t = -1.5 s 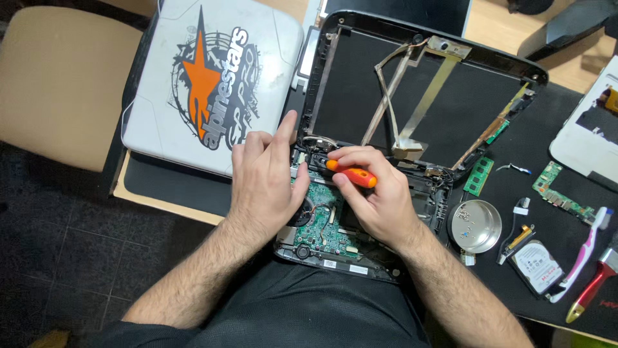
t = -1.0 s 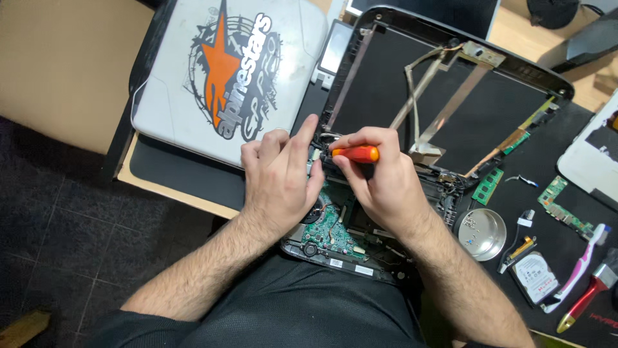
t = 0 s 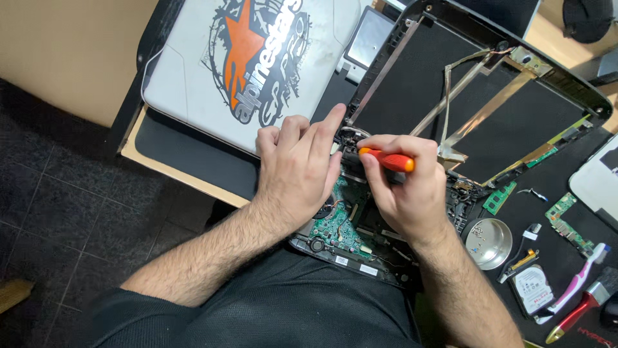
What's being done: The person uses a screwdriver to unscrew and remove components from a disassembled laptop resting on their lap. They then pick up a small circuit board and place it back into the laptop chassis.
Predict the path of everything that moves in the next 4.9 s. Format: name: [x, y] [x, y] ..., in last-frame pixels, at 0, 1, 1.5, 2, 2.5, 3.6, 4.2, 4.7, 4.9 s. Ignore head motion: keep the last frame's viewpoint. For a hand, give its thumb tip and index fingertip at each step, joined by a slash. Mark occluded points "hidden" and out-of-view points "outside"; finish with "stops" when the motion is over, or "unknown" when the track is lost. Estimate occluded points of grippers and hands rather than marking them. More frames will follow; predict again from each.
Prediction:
orange-red screwdriver: [385, 159] [369, 158] [363, 147] [354, 154] [368, 147] [363, 150] [374, 151] [381, 147] [382, 146]
right hand: [363, 154]/[385, 149] [353, 154]/[370, 150] [349, 149]/[363, 132] [344, 155]/[355, 138] [353, 147]/[373, 135] [352, 150]/[366, 136] [358, 148]/[377, 138] [364, 143]/[383, 136] [365, 143]/[385, 135]

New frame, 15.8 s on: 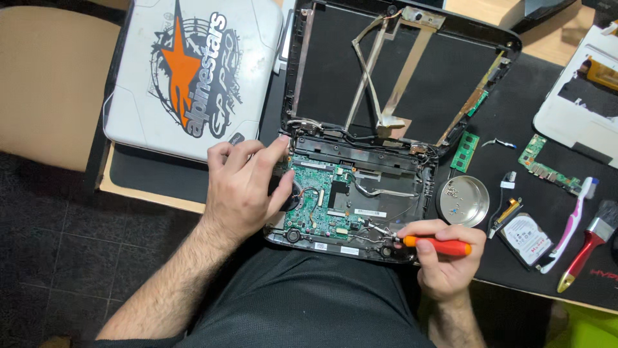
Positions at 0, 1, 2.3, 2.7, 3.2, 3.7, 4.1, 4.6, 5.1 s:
left hand: [291, 166]/[283, 141] [306, 195]/[298, 158] [308, 249]/[297, 204] [315, 256]/[315, 223] [317, 252]/[317, 231] [318, 250]/[320, 230] [316, 251]/[316, 234] [318, 246]/[322, 238] [321, 247]/[324, 242]
right hand: [423, 243]/[444, 237] [419, 240]/[437, 236] [429, 236]/[447, 233] [425, 232]/[442, 229] [421, 232]/[438, 229] stops

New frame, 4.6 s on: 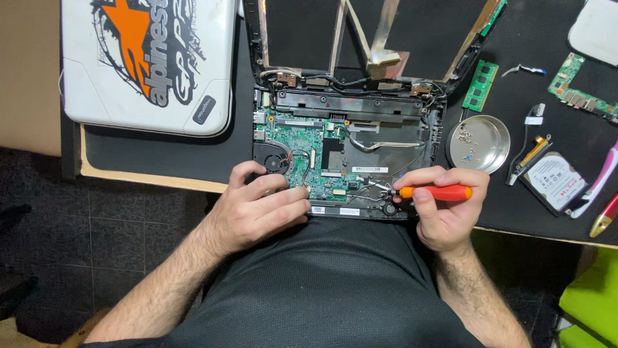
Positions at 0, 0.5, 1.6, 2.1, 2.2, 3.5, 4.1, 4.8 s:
orange-red screwdriver: [432, 193] [431, 195] [410, 181] [407, 182] [407, 181] [411, 182] [382, 193] [382, 196]
left hand: [307, 213]/[311, 203] [310, 214]/[313, 208] [362, 200]/[358, 187] [359, 198]/[357, 188] [358, 198]/[357, 188] [360, 198]/[358, 184] [357, 203]/[353, 185] [355, 201]/[351, 185]
right hand: [416, 186]/[439, 182] [416, 187]/[438, 184] [382, 180]/[415, 171] [378, 179]/[408, 174] [378, 177]/[409, 174] [380, 179]/[413, 173] [371, 179]/[372, 177] [365, 179]/[365, 181]

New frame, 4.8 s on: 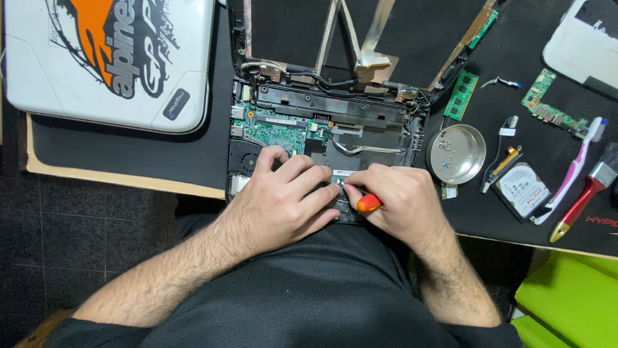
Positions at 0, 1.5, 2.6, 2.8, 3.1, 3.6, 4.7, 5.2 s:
orange-red screwdriver: [365, 201] [362, 199] [362, 208] [362, 210] [362, 209] [362, 208] [391, 185] [387, 187]
right hand: [348, 183]/[348, 185] [346, 184]/[348, 185] [347, 190]/[345, 190] [348, 191]/[345, 190] [348, 192]/[345, 189] [346, 194]/[347, 188] [360, 178]/[380, 176] [357, 178]/[377, 180]

